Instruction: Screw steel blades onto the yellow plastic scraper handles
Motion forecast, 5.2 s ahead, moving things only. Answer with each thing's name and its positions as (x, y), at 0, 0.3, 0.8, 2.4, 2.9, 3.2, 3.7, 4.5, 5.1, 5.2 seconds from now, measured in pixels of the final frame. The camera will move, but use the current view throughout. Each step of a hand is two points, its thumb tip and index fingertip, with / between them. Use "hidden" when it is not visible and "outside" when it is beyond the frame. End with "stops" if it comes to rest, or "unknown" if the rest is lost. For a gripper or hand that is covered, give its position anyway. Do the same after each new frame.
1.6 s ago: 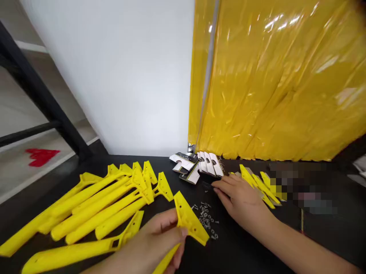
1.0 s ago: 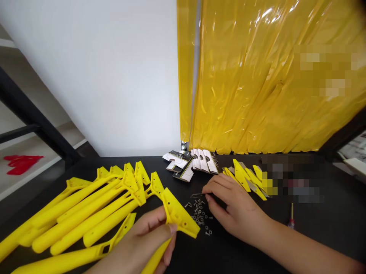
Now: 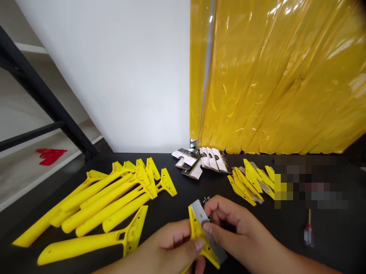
yellow plastic scraper handle: (190, 259) (193, 257) (192, 259) (180, 266) (171, 257) (173, 256) (176, 255) outside (185, 265) (184, 266)
steel scraper blade: (208, 231) (206, 241) (205, 243) (201, 231) (195, 217) (195, 220) (195, 223) (212, 226) stops
yellow plastic clamp plate: hidden hidden hidden hidden hidden (251, 169) (251, 171) (214, 212) (213, 216) (212, 217)
left hand: (215, 241)/(210, 256) (224, 259)/outside (219, 256)/outside (205, 231)/(201, 253) (197, 218)/(193, 235) (198, 221)/(192, 242) (199, 222)/(193, 243) (215, 223)/(211, 244) (212, 222)/(209, 249) (211, 223)/(209, 249)
right hand: (202, 224)/(206, 227) (198, 249)/(204, 248) (283, 144)/(286, 147) (244, 175)/(240, 168) (243, 183)/(240, 183) (249, 177)/(249, 178) (243, 184)/(250, 184) (207, 205)/(209, 214) (210, 211)/(211, 213) (209, 212)/(210, 215)

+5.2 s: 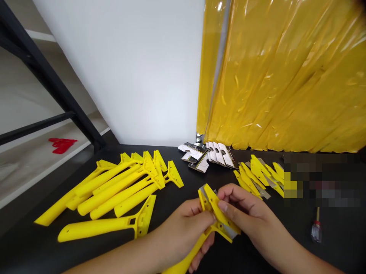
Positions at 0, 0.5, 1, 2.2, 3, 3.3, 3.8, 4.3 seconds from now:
yellow plastic scraper handle: (193, 250) (198, 252) (194, 252) (196, 250) (196, 250) (197, 248) (202, 212) (193, 216)
steel scraper blade: (218, 215) (222, 208) (225, 210) (224, 210) (224, 210) (222, 209) (223, 198) (223, 186)
yellow plastic clamp plate: (220, 208) (218, 213) (219, 213) (219, 214) (219, 215) (217, 213) (211, 204) (217, 193)
left hand: (218, 213)/(216, 236) (229, 220)/(220, 224) (224, 225)/(218, 229) (222, 215)/(220, 227) (224, 215)/(217, 227) (223, 212)/(221, 226) (208, 214)/(209, 211) (212, 207)/(196, 159)
right hand: (218, 202)/(217, 206) (215, 206)/(218, 213) (219, 203)/(218, 208) (217, 206)/(219, 213) (218, 204)/(222, 218) (215, 207)/(217, 215) (229, 227)/(222, 235) (228, 202)/(225, 210)

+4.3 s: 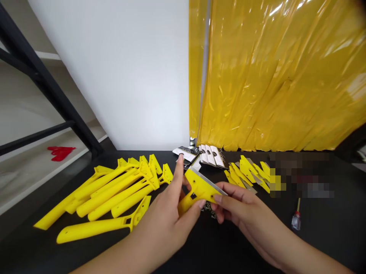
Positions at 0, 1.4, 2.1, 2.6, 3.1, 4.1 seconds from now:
yellow plastic scraper handle: (182, 209) (168, 230) (168, 223) (172, 227) (170, 227) (171, 234)
steel scraper blade: (209, 182) (197, 181) (192, 175) (195, 179) (192, 176) (196, 181)
yellow plastic clamp plate: (204, 188) (196, 188) (191, 182) (194, 187) (190, 183) (195, 189)
left hand: (199, 201)/(186, 159) (200, 190)/(194, 203) (193, 181)/(188, 193) (195, 187)/(194, 205) (192, 182)/(191, 203) (196, 187)/(194, 203)
right hand: (211, 195)/(211, 203) (210, 191)/(209, 200) (222, 218)/(221, 225) (212, 200)/(216, 205) (208, 212)/(200, 216) (215, 192)/(211, 199)

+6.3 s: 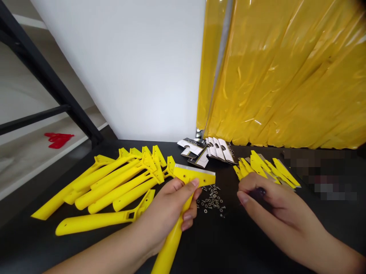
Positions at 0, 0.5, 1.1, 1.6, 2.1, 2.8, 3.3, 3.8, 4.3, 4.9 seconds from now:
yellow plastic scraper handle: (175, 231) (176, 227) (177, 230) (181, 233) (186, 235) (186, 235) (186, 237) (186, 236) (181, 238) (176, 231)
steel scraper blade: (195, 170) (195, 169) (198, 173) (202, 179) (210, 187) (209, 186) (210, 187) (208, 185) (200, 179) (195, 173)
yellow plastic clamp plate: (194, 177) (194, 176) (197, 180) (201, 187) (209, 195) (207, 194) (208, 195) (207, 193) (199, 186) (195, 181)
small screwdriver with clear and red handle: (254, 194) (248, 196) (249, 197) (262, 194) (260, 188) (262, 189) (259, 190) (259, 191) (249, 205) (242, 200)
small steel screw: hidden hidden (224, 212) (219, 204) (217, 199) (218, 200) (218, 202) (217, 200) (210, 192) (204, 185)
left hand: (200, 178)/(196, 195) (195, 174)/(196, 196) (199, 178)/(195, 192) (202, 185)/(198, 202) (207, 191)/(205, 219) (211, 195)/(203, 217) (213, 196)/(204, 221) (212, 196)/(203, 218) (207, 195)/(198, 208) (205, 188)/(192, 204)
right hand: (239, 193)/(243, 203) (236, 197)/(241, 207) (236, 199)/(239, 206) (262, 188)/(262, 192) (264, 180)/(262, 185) (265, 182)/(263, 186) (262, 183)/(261, 187) (260, 184)/(260, 189) (253, 212)/(247, 209) (244, 210)/(241, 204)

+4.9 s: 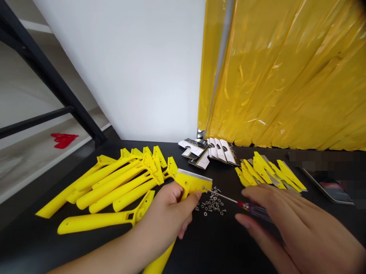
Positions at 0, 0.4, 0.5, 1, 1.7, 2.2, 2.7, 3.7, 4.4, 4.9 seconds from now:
yellow plastic scraper handle: (173, 234) (169, 229) (168, 229) (167, 225) (167, 224) (167, 223) (167, 223) (170, 215) (169, 212) (189, 242)
steel scraper blade: (195, 175) (194, 173) (194, 173) (194, 172) (194, 172) (193, 171) (193, 171) (194, 164) (200, 165) (238, 205)
yellow plastic clamp plate: (194, 183) (193, 181) (192, 181) (192, 179) (192, 179) (191, 177) (191, 177) (192, 171) (198, 173) (232, 214)
small screwdriver with clear and red handle: (243, 205) (241, 205) (239, 204) (236, 202) (233, 201) (234, 200) (233, 199) (240, 181) (234, 219) (254, 196)
small steel screw: (204, 188) (202, 186) (201, 186) (201, 185) (201, 185) (199, 183) (199, 183) (201, 175) (207, 179) (240, 227)
left hand: (204, 191)/(191, 207) (200, 190)/(189, 206) (200, 189)/(190, 204) (200, 187)/(189, 200) (198, 186)/(189, 197) (198, 186)/(189, 198) (198, 185)/(190, 197) (192, 170)/(190, 180) (193, 172)/(192, 182) (224, 211)/(222, 211)
right hand: (245, 215)/(242, 209) (243, 211)/(242, 211) (242, 211)/(243, 215) (239, 207)/(241, 212) (238, 206)/(238, 207) (234, 205)/(236, 204) (236, 206)/(235, 204) (239, 188)/(240, 192) (230, 206)/(225, 211) (227, 203)/(227, 208)

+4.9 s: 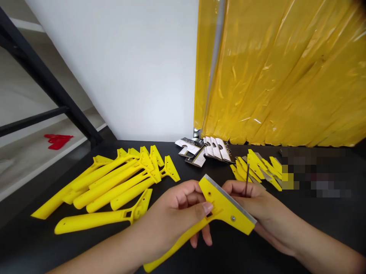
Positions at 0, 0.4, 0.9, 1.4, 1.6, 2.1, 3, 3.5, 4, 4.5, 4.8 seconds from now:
yellow plastic scraper handle: (186, 234) (184, 233) (171, 210) (171, 209) (171, 209) (171, 209) (171, 209) (172, 210) (170, 215) (179, 225) (174, 216)
steel scraper blade: (231, 199) (228, 198) (202, 167) (201, 165) (202, 165) (202, 166) (202, 167) (203, 167) (202, 170) (209, 177) (199, 165)
yellow plastic clamp plate: (226, 207) (223, 206) (199, 174) (199, 172) (199, 172) (200, 173) (200, 174) (200, 174) (199, 176) (207, 184) (197, 172)
small screwdriver with clear and red handle: (246, 190) (247, 190) (236, 166) (238, 175) (237, 176) (238, 176) (237, 173) (238, 174) (248, 174) (266, 183) (241, 192)
small steel screw: (233, 218) (230, 217) (208, 179) (207, 178) (208, 178) (208, 179) (208, 179) (208, 180) (207, 181) (215, 189) (205, 176)
small steel screw: hidden hidden hidden hidden hidden hidden hidden hidden (220, 184) (224, 194) hidden
left hand: (218, 204)/(217, 205) (215, 203)/(214, 195) (193, 171)/(191, 179) (192, 169)/(189, 178) (193, 170)/(190, 178) (193, 170)/(190, 177) (194, 170)/(190, 179) (194, 170)/(190, 179) (194, 174)/(190, 182) (198, 181)/(198, 189) (188, 171)/(187, 180)
right hand: (221, 197)/(221, 203) (229, 189)/(215, 200) (234, 169)/(231, 173) (240, 169)/(239, 174) (236, 171)/(234, 174) (238, 170)/(237, 174) (238, 168)/(238, 171) (239, 169)/(238, 171) (253, 169)/(250, 171) (270, 172)/(264, 178) (243, 182)/(243, 191)

